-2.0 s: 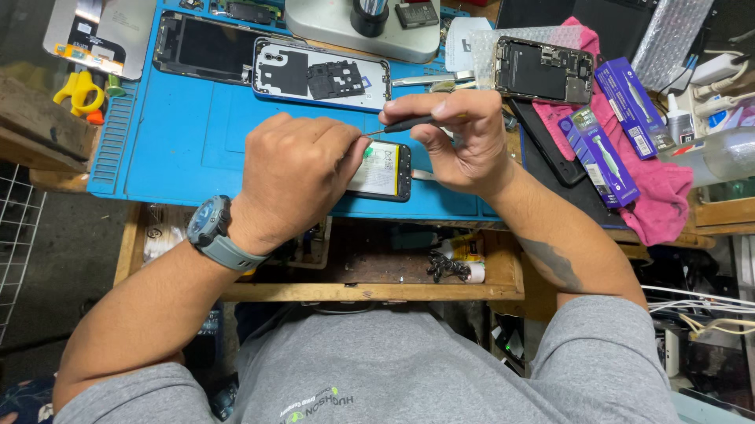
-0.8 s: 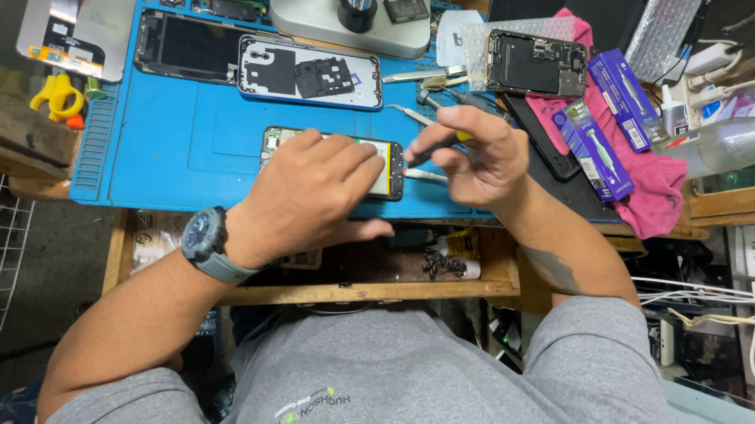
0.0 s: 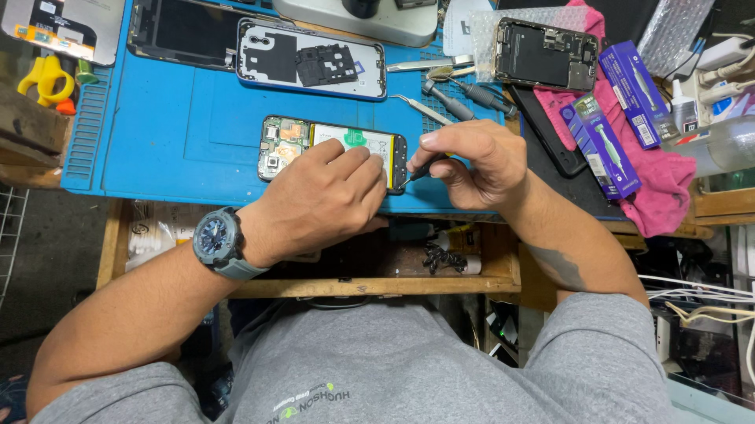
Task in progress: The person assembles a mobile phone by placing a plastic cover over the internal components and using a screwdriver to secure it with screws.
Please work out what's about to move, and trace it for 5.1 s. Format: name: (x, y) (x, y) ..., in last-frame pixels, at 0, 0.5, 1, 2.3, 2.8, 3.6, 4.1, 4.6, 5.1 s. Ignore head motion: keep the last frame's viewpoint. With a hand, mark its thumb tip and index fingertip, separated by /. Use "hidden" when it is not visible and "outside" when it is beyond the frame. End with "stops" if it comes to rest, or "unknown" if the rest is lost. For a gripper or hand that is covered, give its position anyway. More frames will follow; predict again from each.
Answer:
opened phone with exposed battery: (333, 146) (332, 147) (332, 149) (333, 149) (338, 162) (339, 153) (342, 156) (328, 128) (302, 124)
black screwdriver with yellow cap: (422, 170) (430, 165) (421, 164) hidden hidden (374, 119) (374, 123) (388, 118) (411, 192)
white charging cable: (423, 171) (423, 171) (423, 171) (423, 171) (423, 171) (423, 171) (423, 171) (470, 242) (401, 178)
left hand: (370, 195)/(359, 181) (368, 193)/(364, 177) (369, 194)/(362, 181) (364, 192)/(363, 176) (291, 153)/(292, 116) (223, 196)/(208, 164) (299, 269)/(290, 238) (334, 203)/(337, 167) (319, 150)/(334, 137)
right hand: (427, 163)/(428, 139) (407, 192)/(428, 148) (428, 158)/(421, 133) (413, 181)/(412, 181) (390, 192)/(386, 127) (377, 198)/(374, 119) (378, 177)/(358, 126) (377, 159)/(360, 130) (388, 205)/(407, 176)

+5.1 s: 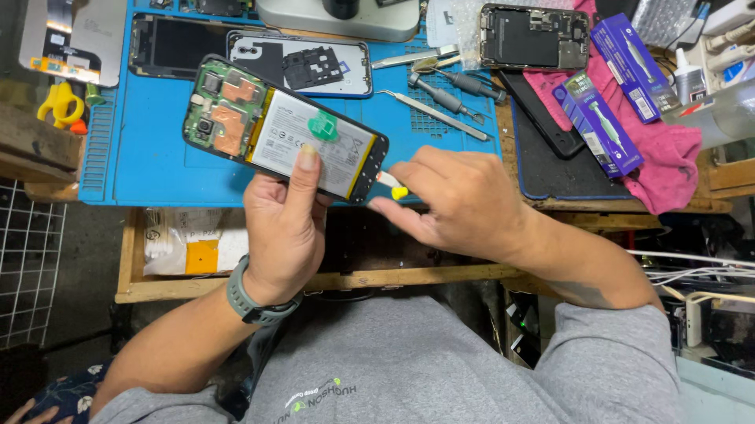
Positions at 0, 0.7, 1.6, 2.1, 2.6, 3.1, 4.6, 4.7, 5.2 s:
opened phone with exposed battery: (287, 132) (296, 135) (352, 160) (345, 151) (343, 153) (341, 152) (335, 157) stops
black screwdriver with yellow cap: (402, 193) (401, 213) (479, 147) (392, 39) (334, 57) (335, 64) (421, 71) (423, 73) (438, 83)
white charging cable: (388, 180) (390, 202) (443, 254) stops
black plastic motherboard cover: (311, 67) (311, 67) (311, 67) (311, 67) (311, 66) (306, 68) (382, 29) (384, 33) (393, 39)
left hand: (305, 157)/(320, 143) (311, 159)/(322, 142) (350, 166)/(387, 126) (342, 193)/(342, 111) (347, 190)/(347, 113) (347, 183)/(344, 120) (364, 53)/(350, 45) (364, 59)/(351, 48) (367, 59)/(369, 53)
right hand: (380, 208)/(397, 177) (390, 203)/(416, 209) (476, 139)/(446, 124) (394, 55)/(385, 30) (334, 87)/(314, 52) (332, 81)/(318, 54) (376, 82)/(402, 14) (378, 80)/(402, 15) (389, 83)/(415, 14)

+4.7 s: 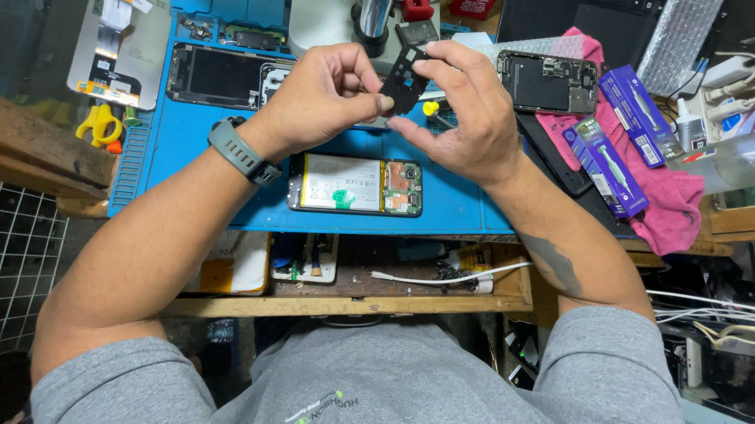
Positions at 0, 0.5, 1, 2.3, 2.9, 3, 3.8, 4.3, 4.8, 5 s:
black screwdriver with yellow cap: (438, 114) (451, 123) (440, 184) (438, 178) (427, 192) (426, 191) (455, 176) (445, 181) (426, 182) (427, 183)
black plastic motherboard cover: (405, 80) (413, 86) (411, 185) (415, 182) (402, 191) stops
left hand: (384, 101)/(374, 92) (389, 102)/(390, 96) (370, 99)/(369, 87) (380, 235)/(380, 173) (375, 231)/(373, 164) (375, 233)/(375, 166) (370, 248)/(403, 183) (374, 252)/(399, 185) stops
right hand: (396, 119)/(421, 66) (407, 122)/(432, 65) (419, 215)/(413, 158) (425, 209)/(419, 161) (415, 222)/(403, 174) (415, 221)/(403, 173) (436, 188)/(431, 164) (432, 195)/(419, 167) (414, 219)/(404, 167) (414, 221)/(404, 168)

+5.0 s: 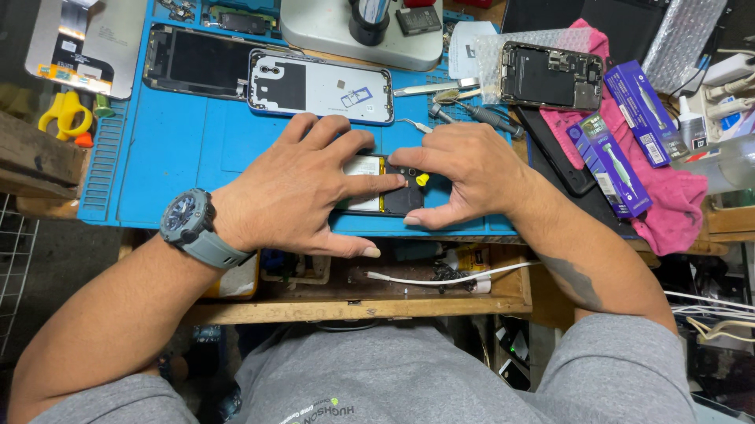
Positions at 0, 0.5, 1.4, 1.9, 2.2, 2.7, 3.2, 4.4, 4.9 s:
black screwdriver with yellow cap: (425, 179) (422, 182) (422, 182) (457, 179) (450, 179) (487, 192) (460, 233) hidden (440, 248)
left hand: (372, 254)/(397, 179) (376, 243)/(397, 179) (372, 222)/(399, 180) (373, 222)/(398, 180) (374, 219)/(417, 186) (375, 247)/(409, 197) (369, 242)/(408, 196) stops
right hand: (411, 218)/(401, 163) (407, 227)/(398, 167) (409, 233)/(402, 166) (430, 210)/(434, 162) (426, 214)/(428, 165) (459, 211)/(455, 176) (426, 217)/(427, 206) (429, 223)/(411, 216) (431, 227)/(408, 216)

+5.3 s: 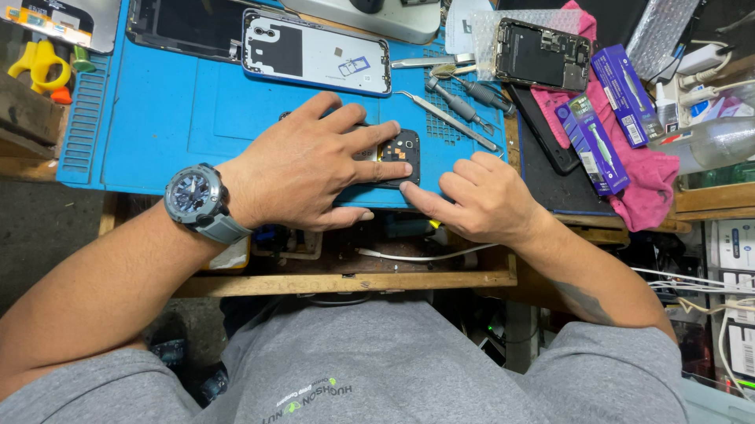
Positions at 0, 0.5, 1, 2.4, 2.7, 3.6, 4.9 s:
black screwdriver with yellow cap: (435, 223) (435, 218) (455, 209) (457, 207) (457, 209) (457, 199) (426, 25)
left hand: (363, 215)/(407, 168) (362, 215)/(408, 167) (363, 216)/(408, 169) (365, 214)/(408, 170) (367, 213)/(410, 167) (369, 213)/(412, 166) (327, 77)/(326, 66)
right hand: (426, 200)/(406, 188) (429, 199)/(409, 188) (429, 194)/(431, 185) (429, 192)/(432, 182) (430, 193)/(430, 182) (437, 186)/(432, 177) (421, 28)/(428, 19)

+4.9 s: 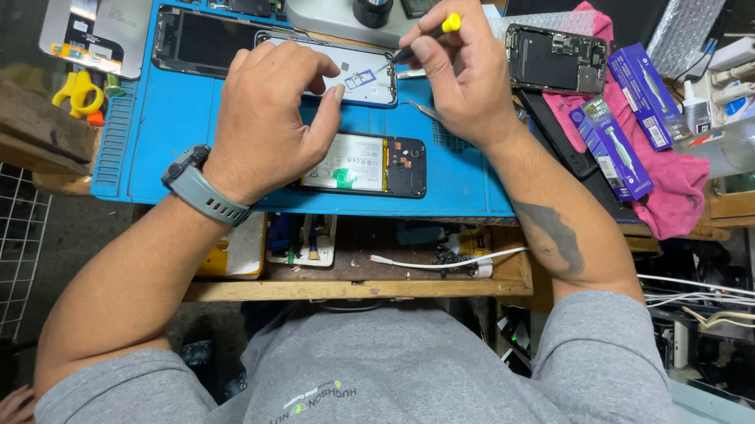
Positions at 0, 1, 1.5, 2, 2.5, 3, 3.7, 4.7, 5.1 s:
black screwdriver with yellow cap: (422, 41) (408, 58) (401, 84) (396, 92) (397, 97) (397, 98) (409, 111) (404, 114) (413, 102)
black plastic motherboard cover: (406, 167) (406, 167) (406, 167) (406, 167) (406, 167) (406, 167) (406, 167) (406, 167) (408, 152)
left hand: (328, 95)/(327, 85) (344, 103)/(327, 93) (349, 107)/(333, 108) (354, 118)/(332, 115) (355, 123)/(330, 119) (362, 150)/(339, 120) (370, 182)/(344, 128) (380, 210)/(359, 145) (399, 212)/(417, 172)
right hand: (417, 44)/(424, 35) (411, 62)/(418, 39) (402, 98)/(416, 66) (392, 108)/(413, 61) (395, 109)/(415, 67) (403, 101)/(411, 51) (410, 94)/(406, 67) (390, 117)/(399, 78) (380, 130)/(395, 81)

